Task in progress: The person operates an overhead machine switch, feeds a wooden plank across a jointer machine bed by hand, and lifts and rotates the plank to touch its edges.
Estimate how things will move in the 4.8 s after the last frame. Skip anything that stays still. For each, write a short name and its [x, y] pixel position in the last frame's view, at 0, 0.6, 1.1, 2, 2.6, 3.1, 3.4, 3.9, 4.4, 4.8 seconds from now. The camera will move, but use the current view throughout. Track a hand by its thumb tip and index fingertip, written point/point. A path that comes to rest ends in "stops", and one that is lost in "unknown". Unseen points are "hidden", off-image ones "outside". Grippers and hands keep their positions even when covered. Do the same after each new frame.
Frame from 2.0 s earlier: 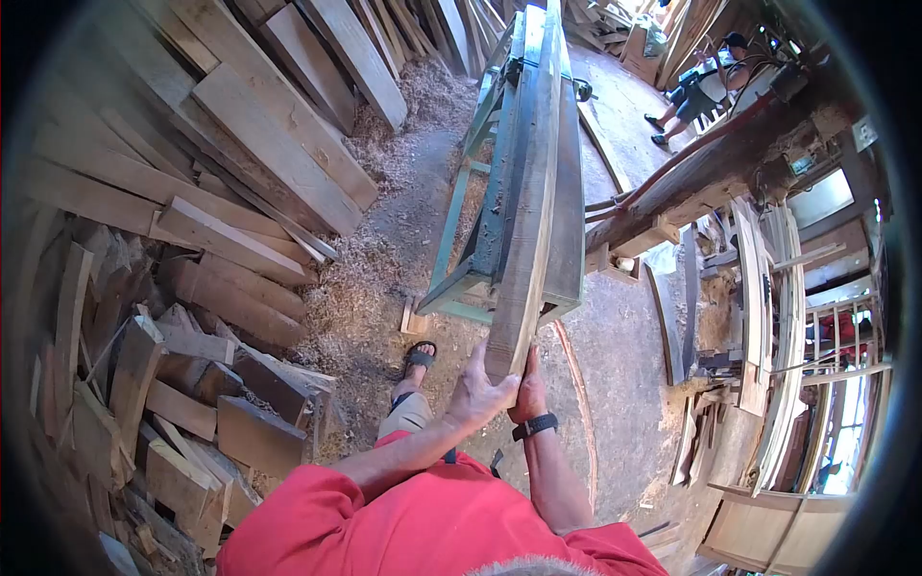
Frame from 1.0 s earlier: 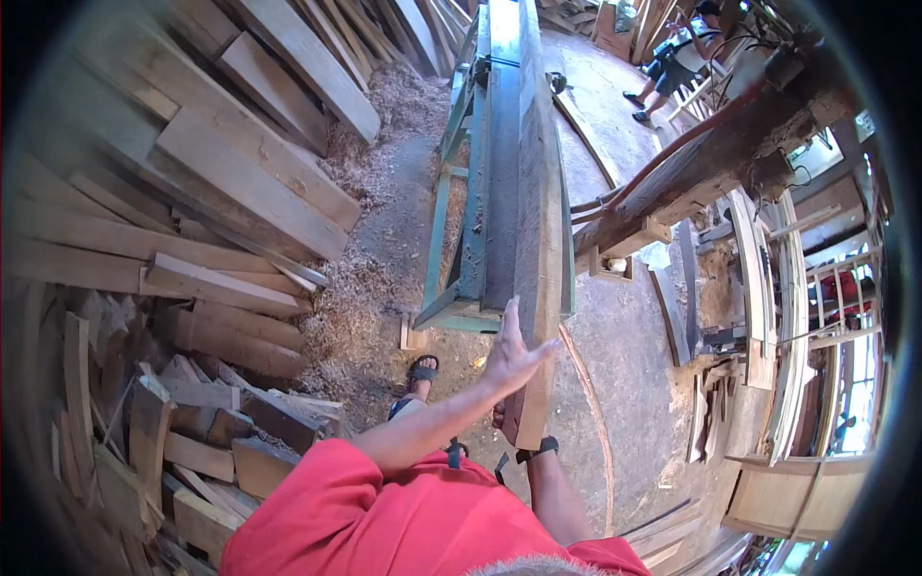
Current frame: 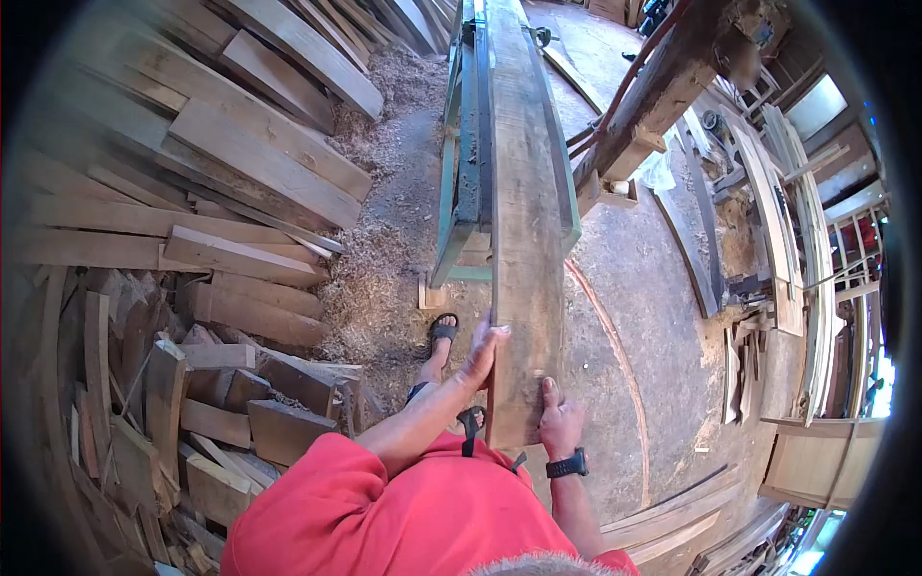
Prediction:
long wooden plank: [526, 216] [526, 211] [521, 152] [518, 120] [516, 106] [514, 90] [512, 83] [510, 71] [508, 68] [506, 57]
left hand: [506, 329]/[509, 310] [502, 367]/[502, 350] [508, 311]/[494, 274] [509, 203]/[513, 194] [511, 169]/[514, 164] [507, 141]/[513, 138] [507, 124]/[511, 123] [508, 96]/[510, 97] [506, 82]/[506, 84] [473, 103]/[476, 104]
right hand: [546, 382]/[552, 404] [551, 395]/[565, 377] [551, 299]/[569, 283] [558, 206]/[561, 194] [555, 174]/[556, 166] [552, 144]/[552, 138] [549, 126]/[550, 121] [547, 100]/[550, 97] [544, 90]/[546, 86] [531, 76]/[538, 88]

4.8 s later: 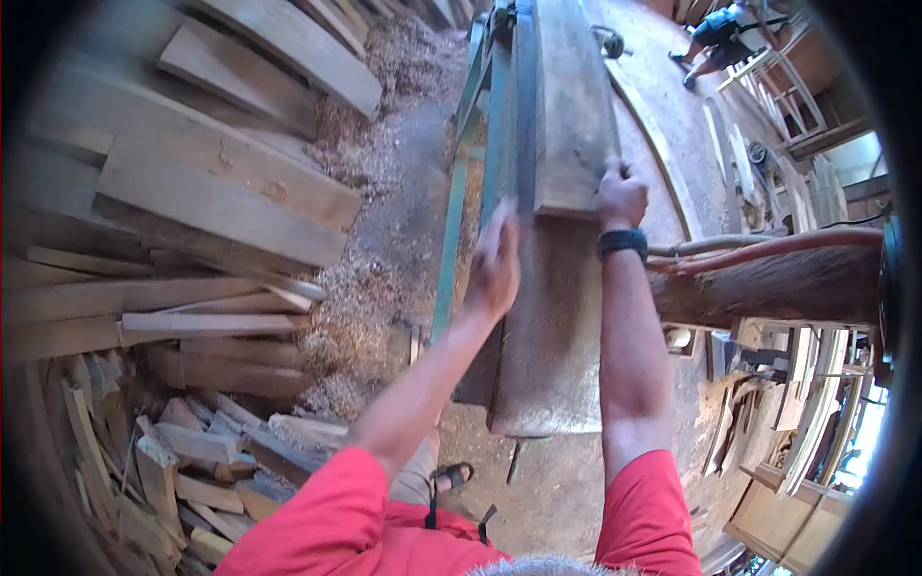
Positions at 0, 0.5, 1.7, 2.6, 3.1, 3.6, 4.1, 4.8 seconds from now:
long wooden plank: [572, 101] [572, 78] [570, 479] [546, 512] [558, 481] [565, 459] [570, 417] [580, 356]
left hand: [508, 223]/[510, 202] [526, 307]/[499, 271] outside/[502, 572] outside/[484, 570] outside/[486, 546] outside/[501, 549] [497, 538]/[507, 518] [513, 471]/[523, 456]
right hand: [610, 151]/[613, 166] [588, 144]/[596, 171] outside outside [536, 571]/[554, 560] [542, 548]/[560, 539] [555, 513]/[572, 501] [579, 449]/[595, 437]

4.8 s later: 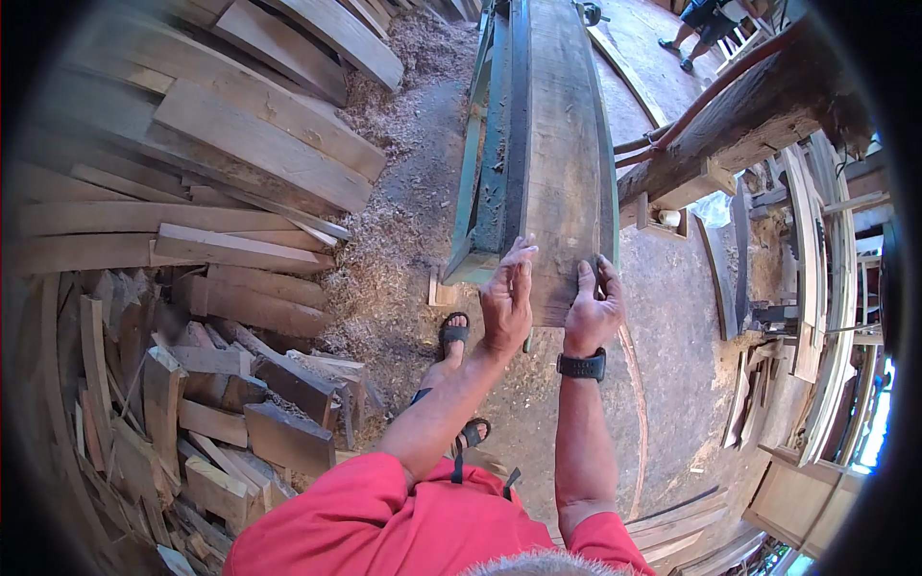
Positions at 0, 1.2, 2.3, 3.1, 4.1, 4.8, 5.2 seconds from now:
long wooden plank: [563, 151] [561, 106] [557, 59] [553, 43] [549, 11] [518, 1] [549, 39]
left hand: [525, 263]/[533, 251] [531, 159]/[540, 158] [536, 88]/[544, 93] [535, 55]/[542, 62] [496, 120]/[491, 117] [492, 119]/[492, 123] [491, 134]/[503, 140]
right hand: [587, 267]/[600, 258] [588, 174]/[600, 173] [584, 108]/[597, 110] [580, 78]/[592, 80] [576, 42]/[585, 63] [531, 36]/[532, 56] [580, 147]/[576, 162]

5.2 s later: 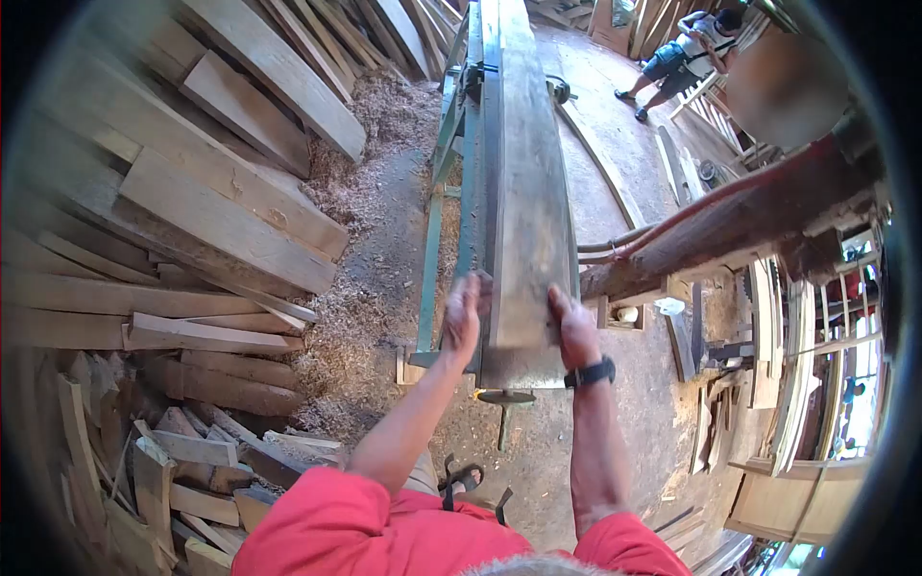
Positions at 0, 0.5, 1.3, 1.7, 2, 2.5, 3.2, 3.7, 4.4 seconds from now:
long wooden plank: [530, 166] [582, 307] [712, 570] outside outside [630, 539] [520, 504] [519, 498] [538, 503]
left hand: [470, 277]/[479, 273] [534, 459]/[561, 462] [572, 575]/[647, 535] outside/[677, 541] outside/[685, 537] [535, 541]/[604, 518] outside/[490, 566] outside outside
right hand: [553, 288]/[546, 293] [573, 501]/[594, 485] outside unknown

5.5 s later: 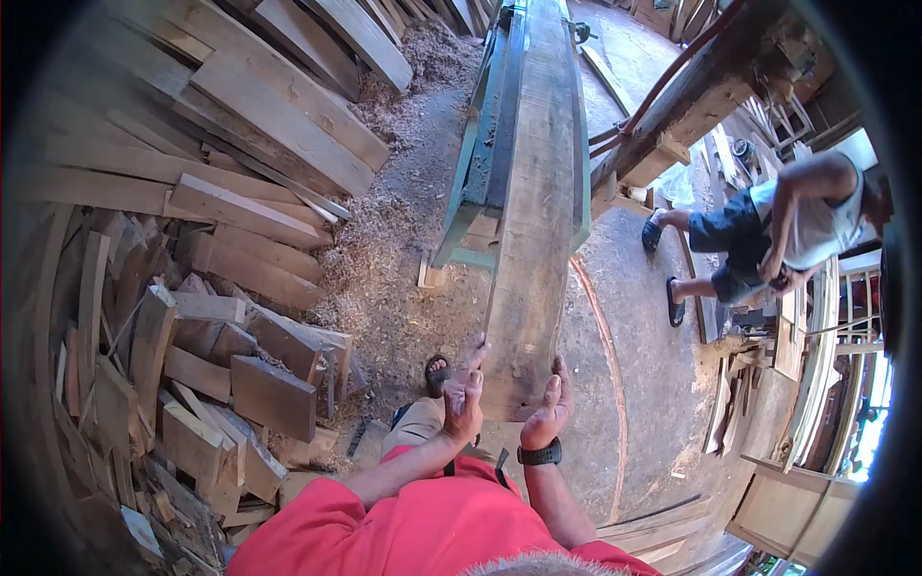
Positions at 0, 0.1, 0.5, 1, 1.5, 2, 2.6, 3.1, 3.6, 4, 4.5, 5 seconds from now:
long wooden plank: [540, 202] [539, 189] [536, 159] [532, 142] [536, 120] [540, 102] [538, 85] [542, 72] [542, 62] [542, 58] [545, 49] [544, 45]
left hand: [476, 374]/[486, 346] [473, 369]/[490, 345] [467, 338]/[493, 324] [469, 295]/[495, 283] [493, 253]/[501, 243] [507, 203]/[512, 196] [505, 159]/[510, 150] [512, 124]/[516, 120] [515, 98]/[519, 98] [517, 83]/[522, 85] [522, 67]/[527, 71] [501, 72]/[504, 78]
right hand: [556, 379]/[558, 358] [558, 375]/[558, 355] [565, 353]/[559, 334] [574, 318]/[557, 302] [579, 273]/[563, 262] [564, 227]/[570, 219] [568, 179]/[572, 174] [571, 147]/[576, 143] [572, 122]/[575, 120] [572, 106]/[575, 104] [572, 91]/[575, 91] [539, 83]/[547, 77]

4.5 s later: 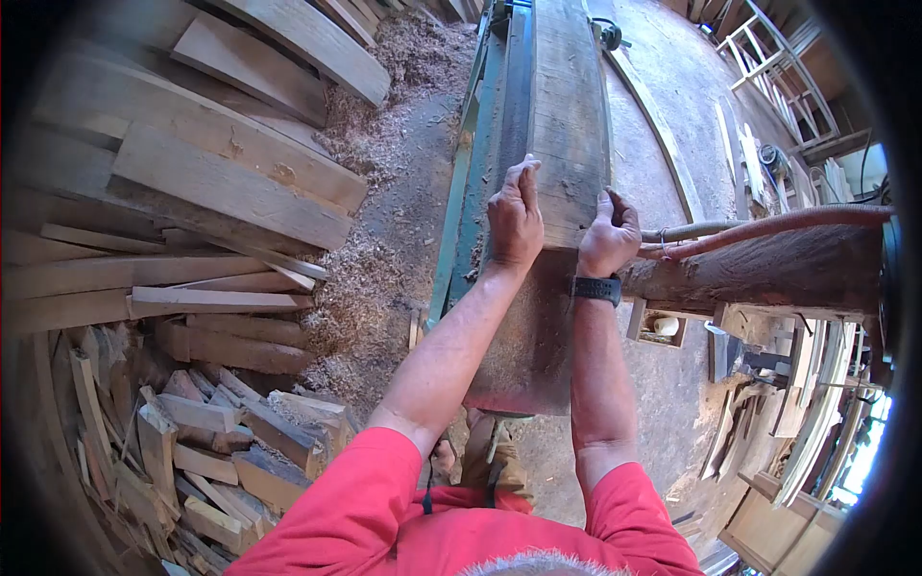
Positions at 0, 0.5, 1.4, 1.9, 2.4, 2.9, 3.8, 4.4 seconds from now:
long wooden plank: [569, 115] [567, 111] [554, 51] [557, 47] [539, 30] [545, 33] [582, 313] [479, 562]
left hand: [528, 168]/[535, 164] [490, 172]/[497, 170] [472, 202]/[469, 194] [468, 203]/[469, 197] [468, 202]/[467, 192] [466, 197]/[466, 191] [511, 495]/[507, 453] [431, 537]/[497, 557]
right hand: [606, 192]/[610, 189] [555, 191]/[569, 174] [547, 113]/[559, 104] [562, 87]/[600, 81] [558, 61]/[551, 80] [562, 66]/[555, 92] [549, 527]/[564, 502] outside

